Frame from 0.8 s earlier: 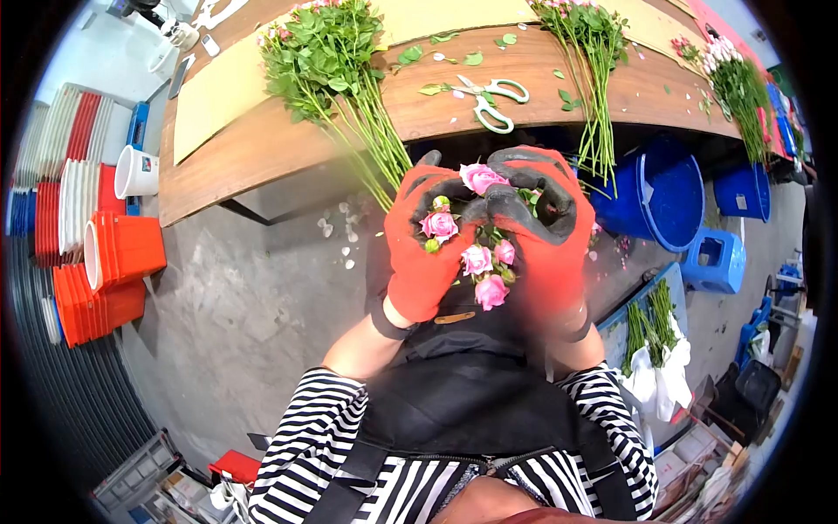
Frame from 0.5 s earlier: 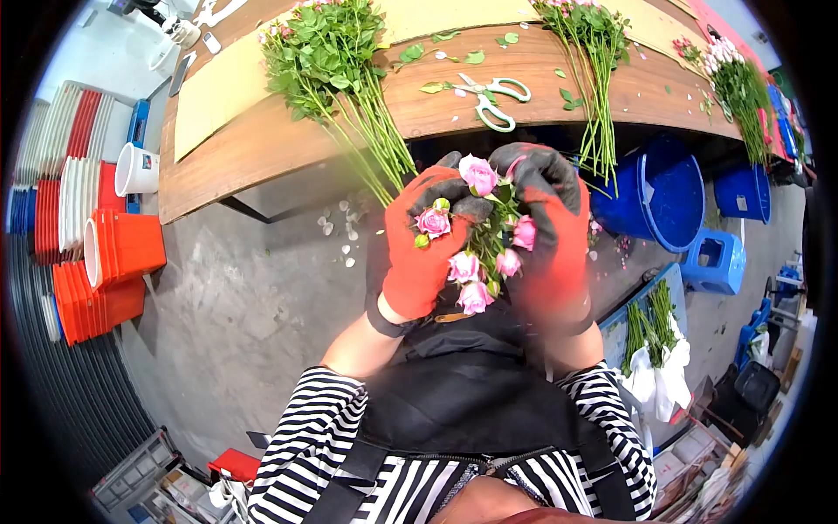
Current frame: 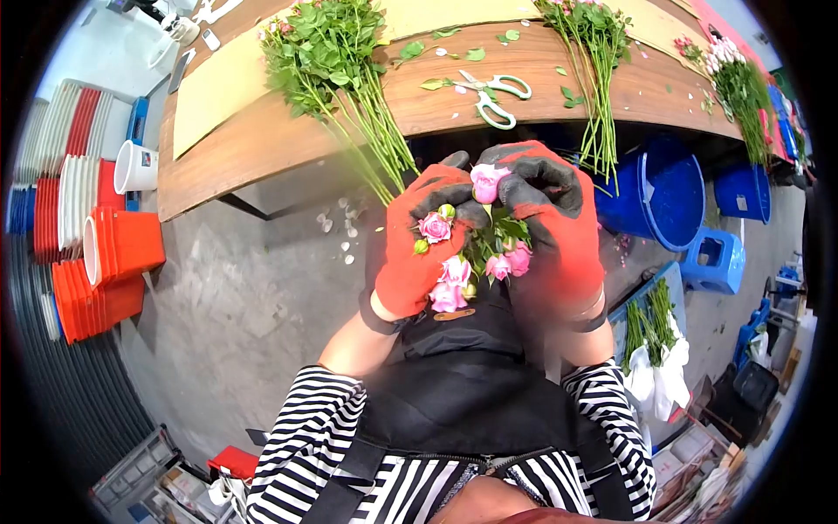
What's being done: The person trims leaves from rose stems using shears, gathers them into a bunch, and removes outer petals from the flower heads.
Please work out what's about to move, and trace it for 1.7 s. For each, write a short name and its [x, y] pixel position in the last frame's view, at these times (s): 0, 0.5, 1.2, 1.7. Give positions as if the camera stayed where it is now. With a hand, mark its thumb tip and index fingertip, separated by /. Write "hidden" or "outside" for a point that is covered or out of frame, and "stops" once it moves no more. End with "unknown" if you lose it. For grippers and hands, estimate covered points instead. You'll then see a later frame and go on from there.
pink spray rose stem: [471, 238] hidden hidden [418, 221]
left hand: [475, 225]/[477, 194] [479, 236]/[494, 202] [465, 227]/[475, 197] [392, 163]/[404, 142]
right hand: [504, 207]/[495, 173] [538, 223]/[533, 179] [538, 194]/[523, 161] [484, 242]/[474, 178]

